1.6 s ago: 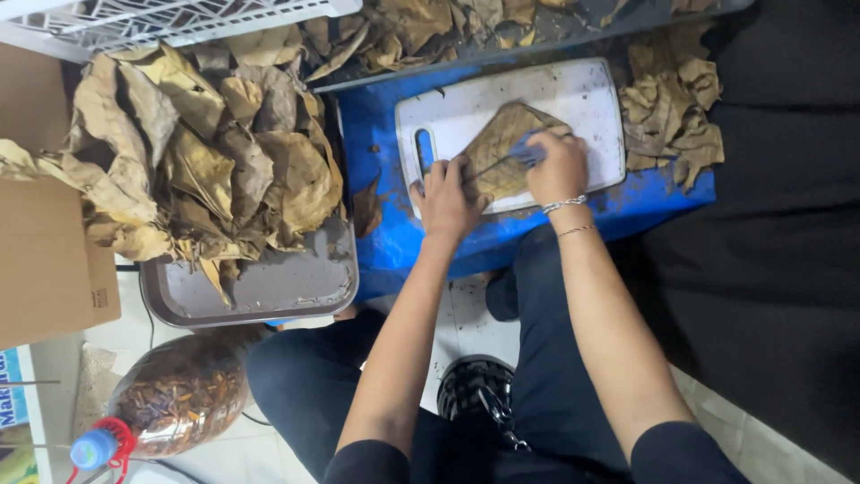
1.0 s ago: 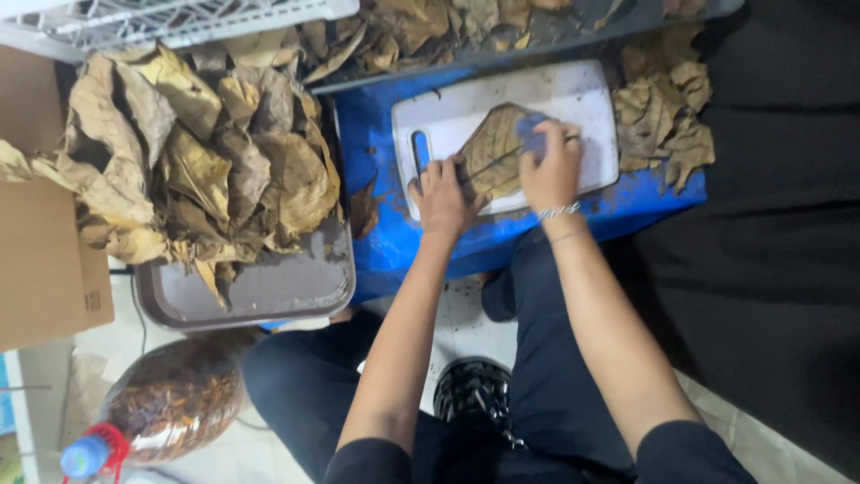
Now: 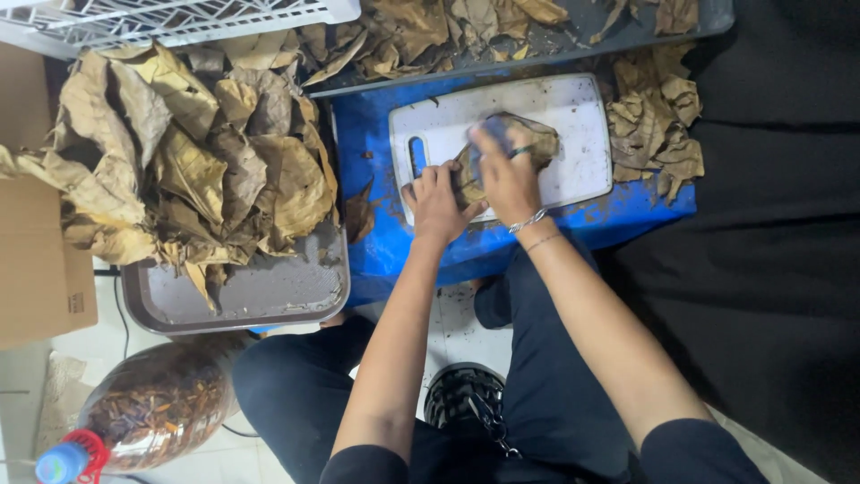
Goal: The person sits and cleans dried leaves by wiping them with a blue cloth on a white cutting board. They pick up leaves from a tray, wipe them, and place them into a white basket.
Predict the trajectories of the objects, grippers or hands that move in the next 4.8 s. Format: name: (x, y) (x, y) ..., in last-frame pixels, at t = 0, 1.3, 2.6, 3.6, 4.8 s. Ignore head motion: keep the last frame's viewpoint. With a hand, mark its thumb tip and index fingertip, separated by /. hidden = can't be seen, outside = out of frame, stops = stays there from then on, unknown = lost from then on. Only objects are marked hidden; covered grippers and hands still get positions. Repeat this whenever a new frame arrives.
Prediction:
blue cloth: (489, 140) (499, 140) (470, 173) (482, 168) (525, 155)
large veined dried leaf: (508, 155) (492, 164) (505, 155) (504, 151) (498, 156)
left hand: (482, 207)/(455, 169) (462, 190)/(455, 172) (462, 191)/(454, 189) stops
right hand: (487, 155)/(480, 129) (497, 157)/(499, 131) (483, 174)/(476, 150) (493, 169)/(487, 145) (516, 163)/(532, 127)

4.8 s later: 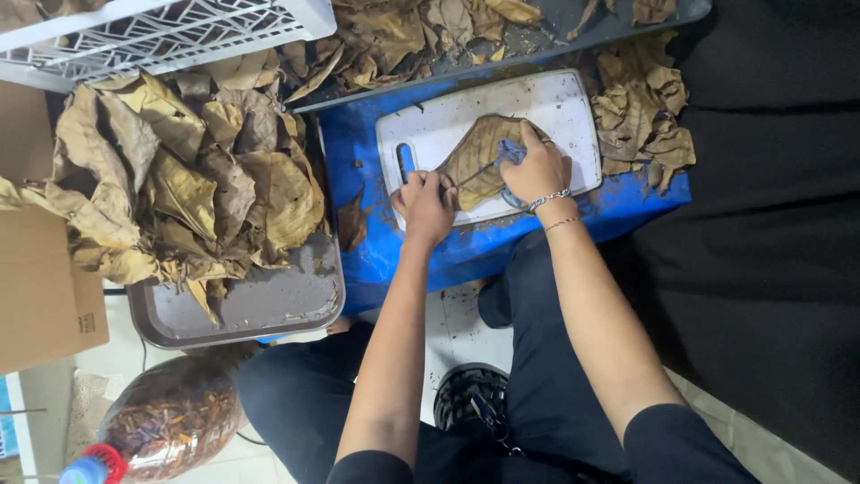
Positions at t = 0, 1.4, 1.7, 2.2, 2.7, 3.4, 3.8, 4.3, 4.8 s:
blue cloth: (512, 156) (564, 128) (556, 126) (569, 121) (580, 114) (563, 127) (501, 132) stops
large veined dried leaf: (486, 159) (493, 155) (491, 159) (503, 122) (513, 156) (435, 129) (165, 156) (56, 181) (75, 167)
left hand: (453, 191)/(445, 190) (455, 192)/(446, 188) (456, 194)/(432, 176) (451, 171)/(446, 178) (454, 178)/(458, 167) (430, 186)/(428, 183) (246, 243)/(185, 224) (134, 229)/(26, 248) (157, 176)/(114, 156)
right hand: (503, 164)/(518, 127) (564, 135)/(579, 113) (552, 133)/(565, 109) (565, 123)/(583, 100) (576, 124)/(592, 105) (558, 130)/(581, 105) (501, 152)/(510, 123) stops

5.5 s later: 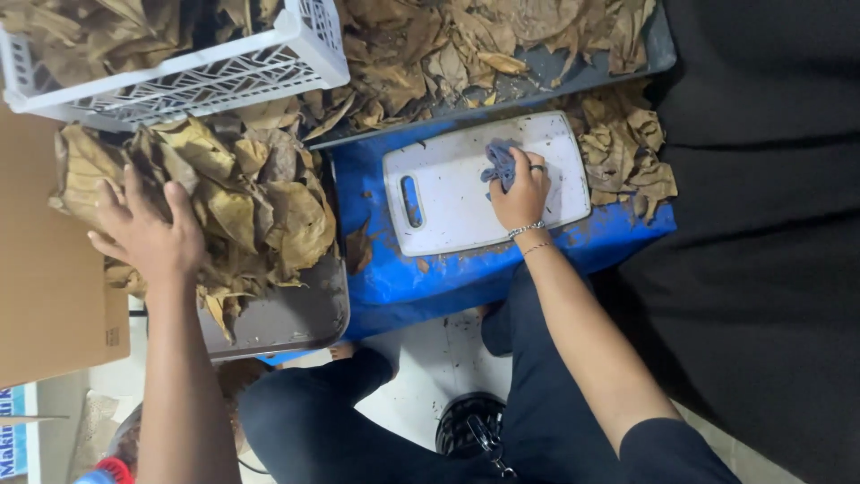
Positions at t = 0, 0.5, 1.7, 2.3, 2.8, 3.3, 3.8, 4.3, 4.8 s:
large veined dried leaf: (105, 181) (132, 202) stops
narrow curled dried leaf: hidden hidden (494, 43) (518, 36) (546, 80) (567, 7) hidden hidden hidden
left hand: (167, 185)/(129, 169) (316, 221)/(278, 203) (417, 211)/(411, 211) stops
right hand: (497, 178)/(510, 150) (501, 172)/(528, 138) (509, 75)/(510, 55) (532, 55)/(533, 40) (545, 101)/(545, 100) (561, 18)/(561, 28) (538, 26)/(564, 4) (511, 37)/(518, 43) (529, 71)/(528, 71)

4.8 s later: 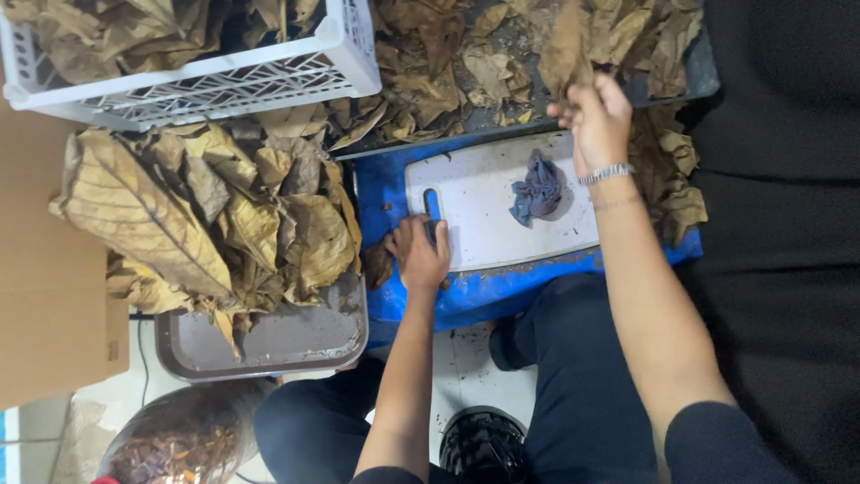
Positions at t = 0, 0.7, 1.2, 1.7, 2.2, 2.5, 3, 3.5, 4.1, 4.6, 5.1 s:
blue cloth: (536, 188) (536, 188) (536, 188) (536, 188) (536, 188) (536, 188) (536, 188) (536, 188) (536, 188) (541, 171) (497, 205)
small brown dried leaf: (566, 54) (455, 216) (469, 198) (482, 193) (487, 205) (489, 206) (490, 210) (482, 213) (486, 212) (489, 212) (480, 215)
left hand: (442, 224)/(428, 222) (451, 230)/(438, 223) (464, 219)/(460, 226) (464, 210)/(467, 217) (473, 203)/(467, 213) (473, 202)/(471, 209) (468, 210)/(463, 210) (460, 220)/(454, 212) (479, 233)/(471, 206) (484, 236)/(466, 202) (487, 236)/(468, 197)
right hand: (573, 88)/(573, 88) (460, 242)/(465, 237) (466, 235)/(470, 232) (474, 214)/(478, 220) (473, 222)/(476, 212) (482, 201)/(484, 201) (482, 201)/(490, 204) (486, 206)/(496, 217) (501, 206)/(513, 207) (529, 178)/(540, 158) (505, 211)/(499, 194)

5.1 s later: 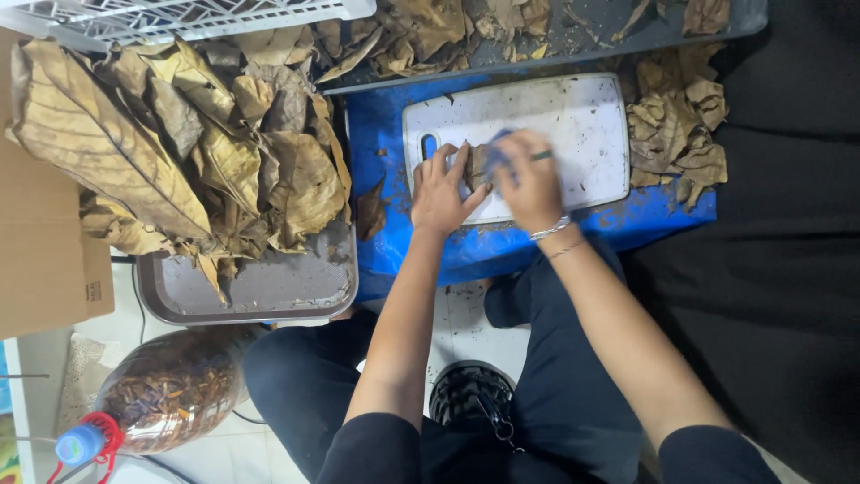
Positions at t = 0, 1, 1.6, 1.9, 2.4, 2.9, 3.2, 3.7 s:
blue cloth: (500, 152) (495, 151) (486, 164) (476, 173) (488, 157) (520, 135) (478, 175) (542, 132)
small brown dried leaf: (481, 164) (478, 168) (496, 161) (495, 161) (490, 167) (494, 168) stops
left hand: (487, 187)/(469, 144) (489, 189)/(472, 163) (477, 181)/(470, 170) (474, 180)/(467, 176) stops
right hand: (508, 160)/(503, 140) (512, 158)/(499, 140) (502, 172)/(489, 157) (496, 171)/(481, 154) (504, 161)/(491, 144) (526, 148)/(517, 129) (496, 169)/(482, 153) (526, 157)/(529, 121)

